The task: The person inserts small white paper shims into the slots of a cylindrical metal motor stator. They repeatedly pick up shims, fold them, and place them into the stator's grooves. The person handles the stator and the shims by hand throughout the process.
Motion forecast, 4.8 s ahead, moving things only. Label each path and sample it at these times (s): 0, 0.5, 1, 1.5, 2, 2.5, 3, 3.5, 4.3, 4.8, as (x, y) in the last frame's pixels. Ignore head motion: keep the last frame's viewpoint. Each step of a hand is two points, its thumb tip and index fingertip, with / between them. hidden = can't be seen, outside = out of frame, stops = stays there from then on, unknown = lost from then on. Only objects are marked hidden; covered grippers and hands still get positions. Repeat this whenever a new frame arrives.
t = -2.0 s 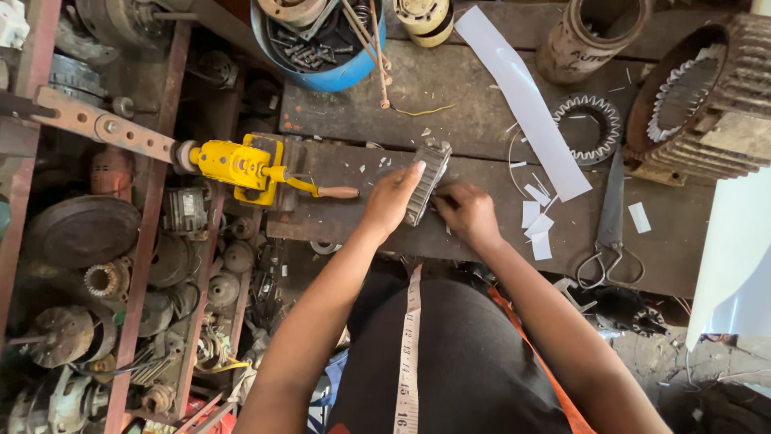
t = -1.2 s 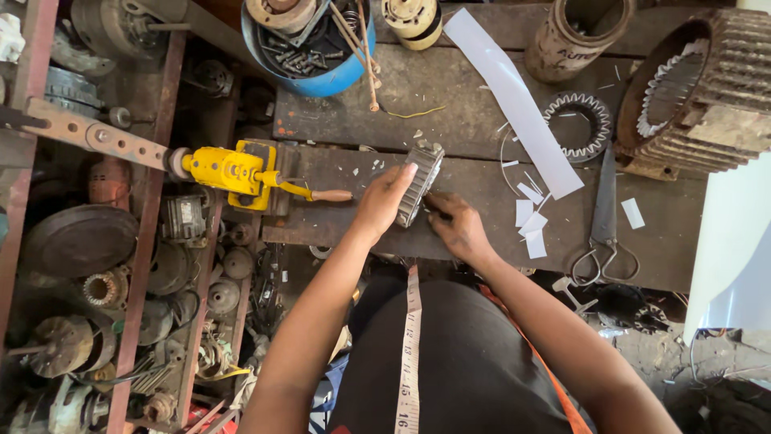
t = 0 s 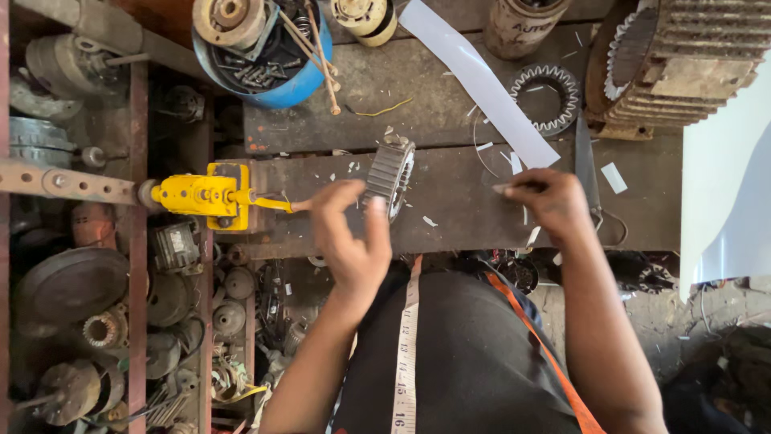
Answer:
small white paper shim: (501, 189) (508, 212) (517, 240) (510, 224) (451, 222) (406, 214) (405, 238) (415, 220) (379, 209) (428, 217)
left hand: (378, 196)/(359, 181) (505, 204)/(496, 186) (519, 231)/(517, 222) (507, 208)/(508, 205) (443, 210)/(441, 200) (398, 213)/(399, 213) (397, 219)/(409, 217) (410, 219)/(406, 211) (368, 215)/(373, 205) (409, 209)/(410, 195)
right hand: (508, 196)/(511, 185) (519, 223)/(520, 212) (527, 233)/(531, 228) (520, 215)/(527, 205) (463, 214)/(466, 209) (415, 218)/(420, 207) (420, 238)/(419, 221) (424, 219)/(424, 205) (462, 142)/(470, 150) (432, 214)/(438, 199)

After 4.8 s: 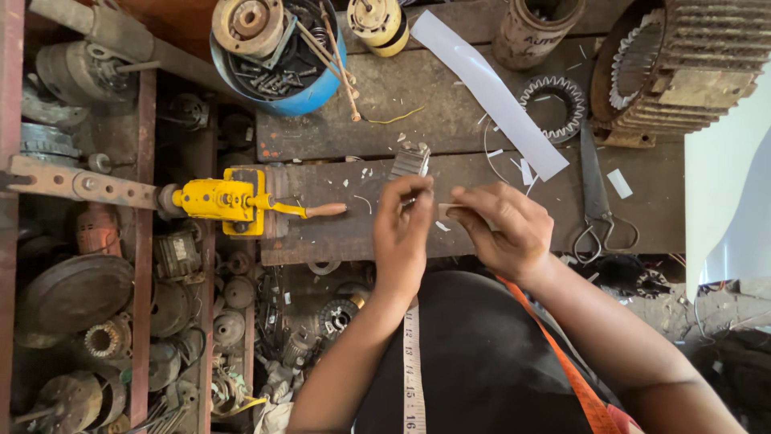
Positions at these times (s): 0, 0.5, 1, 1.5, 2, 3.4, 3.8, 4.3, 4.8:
small white paper shim: (447, 209) (439, 222) (443, 211) (434, 206) (452, 231) (433, 207) (457, 208) (451, 234) (420, 204)
left hand: (426, 202)/(426, 188) (432, 210)/(433, 202) (437, 211)/(429, 188) (424, 198)/(425, 198) (447, 211)/(453, 192) (419, 212)/(422, 205) (449, 214)/(447, 206) (442, 236)/(446, 226) (414, 164)/(386, 121)
right hand: (450, 206)/(457, 190) (448, 217)/(446, 208) (451, 201)/(456, 193) (441, 201)/(445, 193) (465, 227)/(466, 213) (541, 141)/(549, 145) (469, 214)/(470, 201) (460, 243)/(454, 224) (425, 213)/(428, 198)

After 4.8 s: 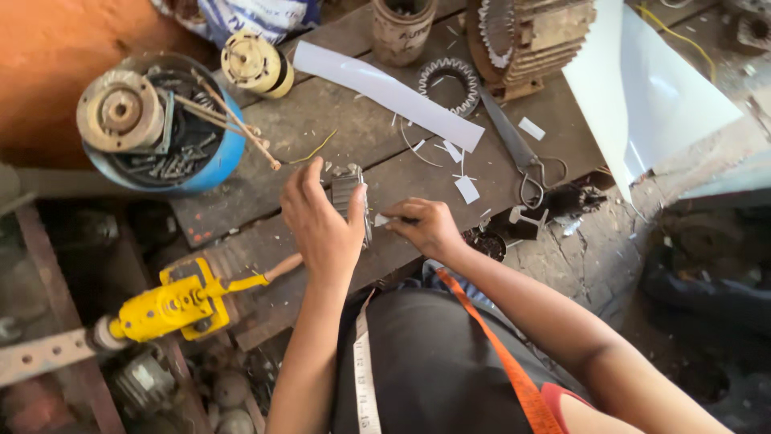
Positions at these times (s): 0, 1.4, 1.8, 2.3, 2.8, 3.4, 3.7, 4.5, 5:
small cylindrical metal motor stator: (351, 203) (339, 226) (347, 220) (355, 216) (360, 217) (364, 199) (367, 195) (366, 191) (362, 197)
small white paper shim: (382, 221) (366, 220) (373, 218) (381, 216) hidden hidden hidden hidden hidden
small white paper shim: (466, 189) (466, 189) (466, 189) (466, 189) (466, 189) (470, 177) (462, 185) (452, 196) (429, 182)
left hand: (361, 189)/(317, 162) (363, 240)/(322, 222) (363, 231)/(329, 210) (367, 230)/(332, 206) (365, 233)/(331, 205) (358, 195)/(354, 192) (362, 191)/(360, 187) (362, 186)/(355, 197) (357, 185)/(324, 172)
right hand: (390, 227)/(387, 212) (371, 220)/(363, 211) (386, 221)/(376, 211) (391, 219)/(389, 205) (404, 215)/(391, 204) (473, 187)/(467, 164) (465, 189)/(460, 180) (455, 196)/(449, 184) (438, 180)/(431, 164)

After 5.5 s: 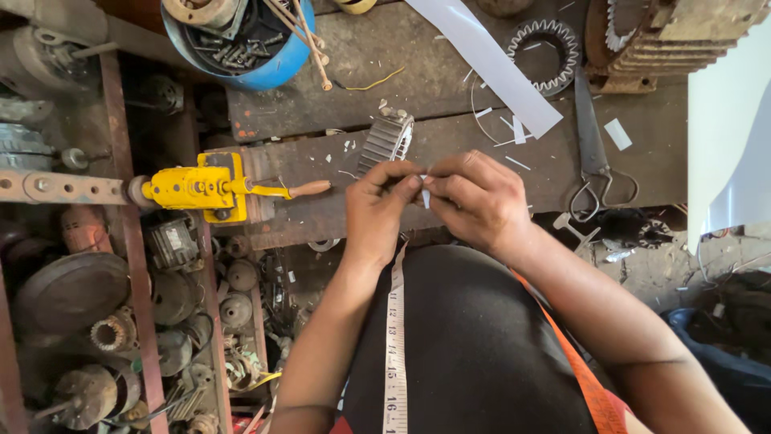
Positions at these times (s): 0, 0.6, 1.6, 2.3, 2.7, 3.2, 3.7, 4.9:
small white paper shim: (425, 192) (418, 196) (431, 219) (461, 200) (452, 208) (440, 205) (432, 201) (445, 192)
left hand: (418, 178)/(421, 169) (409, 178)/(407, 172) (426, 220)/(426, 220) (445, 202)/(441, 184) (446, 202)/(451, 193) (438, 195)/(439, 185) (426, 190)/(427, 183) (438, 196)/(436, 191)
right hand: (432, 189)/(431, 181) (421, 186)/(424, 173) (433, 223)/(436, 218) (477, 195)/(472, 179) (461, 205)/(461, 201) (448, 194)/(451, 187) (439, 189)/(445, 182) (442, 191)/(439, 172)

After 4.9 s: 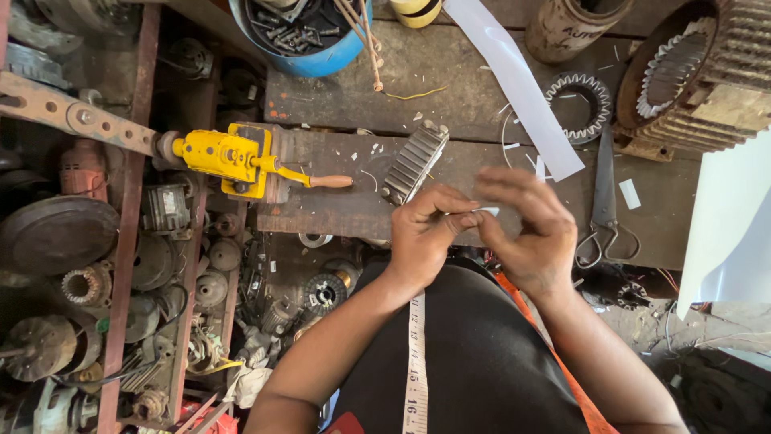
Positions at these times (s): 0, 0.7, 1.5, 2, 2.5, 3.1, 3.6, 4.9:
small white paper shim: (487, 213) (441, 190) (487, 195) (487, 207) (462, 191) (464, 247) (449, 227) (426, 188)
left hand: (475, 216)/(474, 210) (427, 200)/(435, 183) (477, 206)/(478, 183) (478, 211)/(475, 204) (444, 185)/(448, 184) (456, 246)/(453, 245) (442, 234)/(434, 223) (425, 131)/(410, 135)
right hand: (485, 212)/(489, 193) (533, 148)/(541, 151) (488, 195)/(507, 145) (479, 205)/(481, 190) (529, 159)/(539, 166) (468, 251)/(477, 246) (465, 230)/(462, 218) (433, 193)/(433, 188)

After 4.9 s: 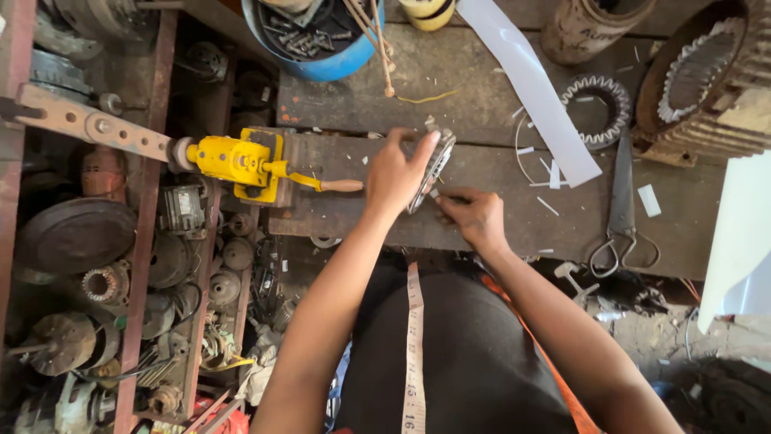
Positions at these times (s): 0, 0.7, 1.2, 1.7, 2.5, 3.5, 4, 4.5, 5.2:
small cylindrical metal motor stator: (429, 169) (405, 185) (406, 186) (404, 185) (417, 186) (433, 195) (433, 196) (414, 190) (415, 187)
left hand: (436, 137)/(421, 141) (405, 182)/(394, 169) (404, 184)/(393, 168) (402, 184)/(392, 171) (428, 201)/(400, 176) (479, 219)/(446, 182) (415, 202)/(410, 181) (389, 194)/(397, 153) (386, 185)/(385, 147)
right hand: (442, 199)/(442, 194) (435, 211)/(427, 197) (425, 208)/(427, 194) (428, 214)/(429, 203) (439, 217)/(432, 207) (474, 202)/(449, 202) (442, 201)/(437, 192) (423, 213)/(423, 179) (427, 202)/(429, 180)

